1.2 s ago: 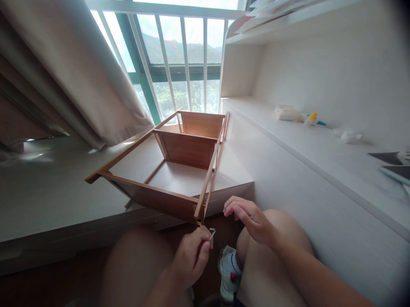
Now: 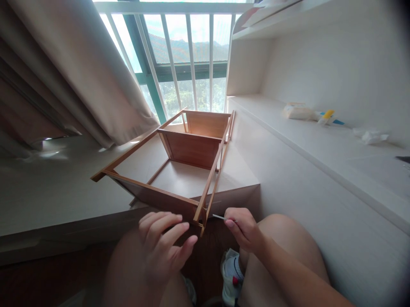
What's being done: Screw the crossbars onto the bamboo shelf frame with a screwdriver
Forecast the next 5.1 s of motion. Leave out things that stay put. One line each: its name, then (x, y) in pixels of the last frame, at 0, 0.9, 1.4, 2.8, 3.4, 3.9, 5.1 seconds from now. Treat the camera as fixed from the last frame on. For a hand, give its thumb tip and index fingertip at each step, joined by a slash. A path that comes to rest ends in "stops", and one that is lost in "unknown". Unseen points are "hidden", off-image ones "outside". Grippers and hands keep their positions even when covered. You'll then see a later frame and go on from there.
left hand: (193, 230)/(188, 224) (202, 216)/(202, 201) (202, 210)/(207, 204) stops
right hand: (227, 223)/(228, 233) (220, 221)/(223, 230) (222, 220)/(224, 229) (222, 218)/(224, 227) (221, 211)/(223, 232) (218, 220)/(228, 233) (219, 208)/(229, 233)

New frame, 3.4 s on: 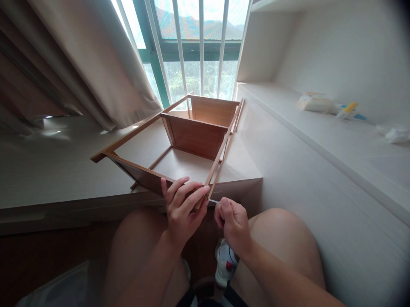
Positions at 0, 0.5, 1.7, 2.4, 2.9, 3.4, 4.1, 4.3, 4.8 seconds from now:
right hand: (223, 200)/(223, 221) (220, 209)/(229, 223) (221, 197)/(230, 223) (221, 206)/(227, 222) (219, 205)/(224, 217) (220, 209)/(224, 222) (220, 206)/(224, 220) (221, 201)/(226, 223) (222, 201)/(228, 226)

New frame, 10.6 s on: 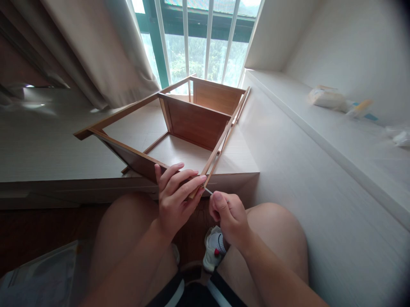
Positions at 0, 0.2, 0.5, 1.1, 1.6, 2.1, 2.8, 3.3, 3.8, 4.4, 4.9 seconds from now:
silver L-shaped hex key: (213, 194) (214, 195) (215, 196) (213, 195) (214, 194) (215, 194) (217, 195) (215, 194) (230, 198) (215, 195) (215, 196)
right hand: (215, 194)/(218, 218) (214, 196)/(218, 212) (213, 197)/(220, 211) (214, 192)/(217, 218) (216, 188)/(227, 215) (218, 192)/(223, 216) (218, 198)/(226, 194) (222, 195)/(221, 209) (235, 200)/(233, 215) (218, 200)/(218, 210) (219, 202)/(218, 212)

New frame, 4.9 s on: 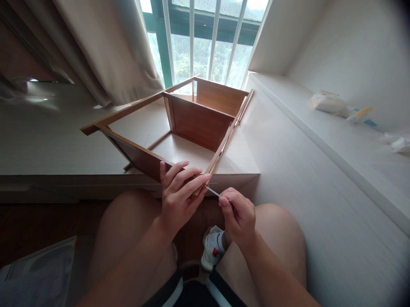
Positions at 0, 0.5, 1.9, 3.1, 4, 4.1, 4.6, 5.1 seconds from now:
right hand: (222, 201)/(221, 209) (224, 201)/(223, 211) (221, 204)/(222, 213) (225, 191)/(227, 213) (221, 201)/(220, 221) (221, 202)/(220, 221) (221, 201)/(224, 216) (222, 194)/(222, 220)

